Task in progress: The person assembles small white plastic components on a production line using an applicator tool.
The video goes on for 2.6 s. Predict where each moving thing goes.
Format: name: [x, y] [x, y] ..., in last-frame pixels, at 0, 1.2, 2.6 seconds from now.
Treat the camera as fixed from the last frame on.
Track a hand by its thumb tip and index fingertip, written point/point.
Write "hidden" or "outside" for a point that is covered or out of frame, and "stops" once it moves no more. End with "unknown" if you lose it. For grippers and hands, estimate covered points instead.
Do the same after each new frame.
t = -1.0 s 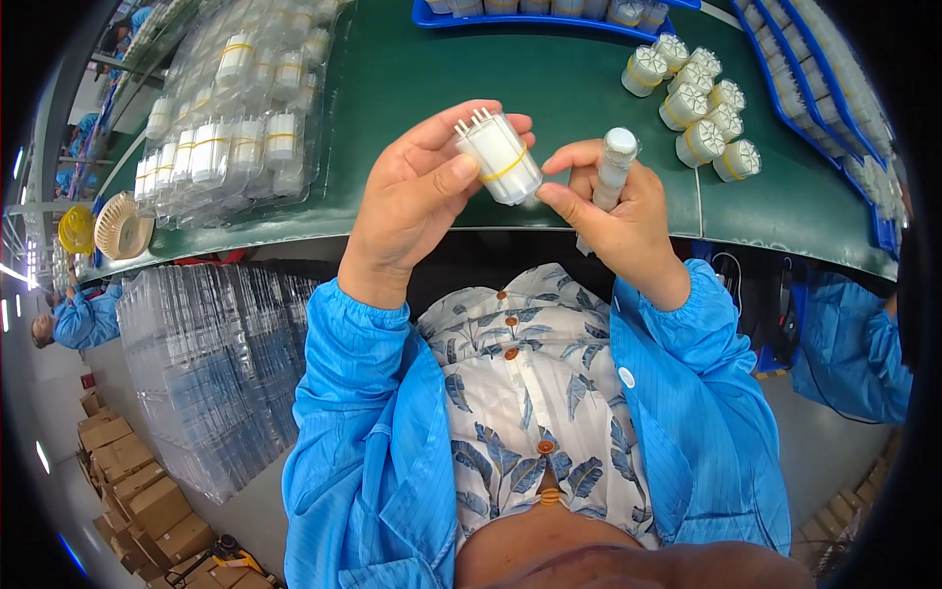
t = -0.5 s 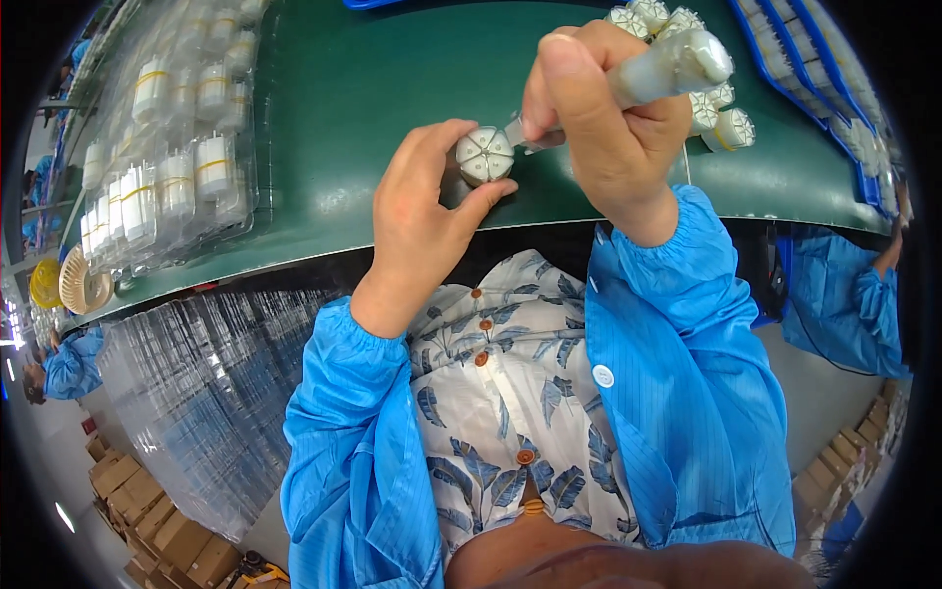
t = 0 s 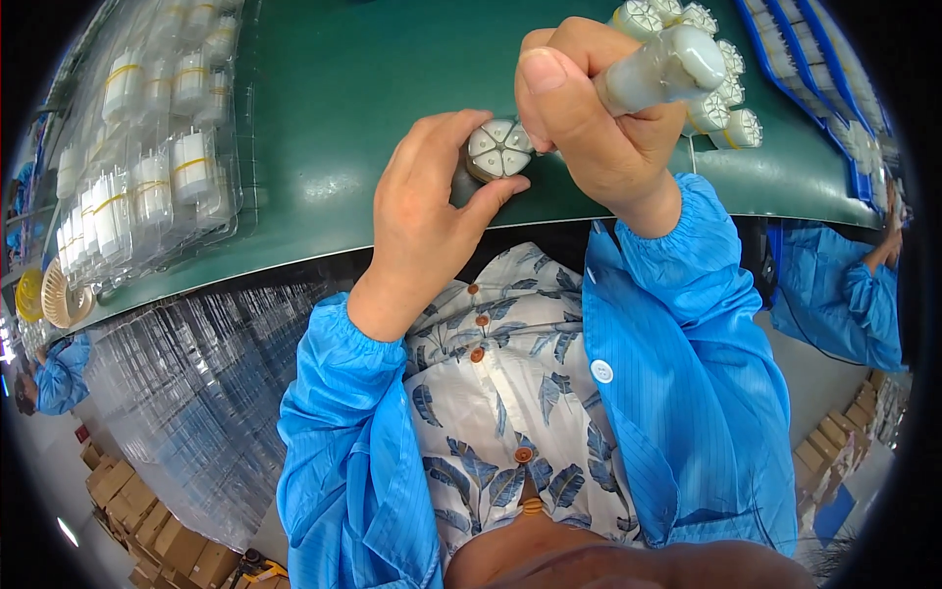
bundle of white plastic components with yellow rubber band: [497, 150] [485, 168] hidden
translucent white applicator tube: [642, 81] [611, 169] [598, 184]
left hand: [513, 183]/[484, 121] [514, 126]/[480, 124] [77, 76]/[63, 106]
right hand: [526, 65]/[546, 111] [540, 185]/[529, 148] [536, 191]/[526, 177]

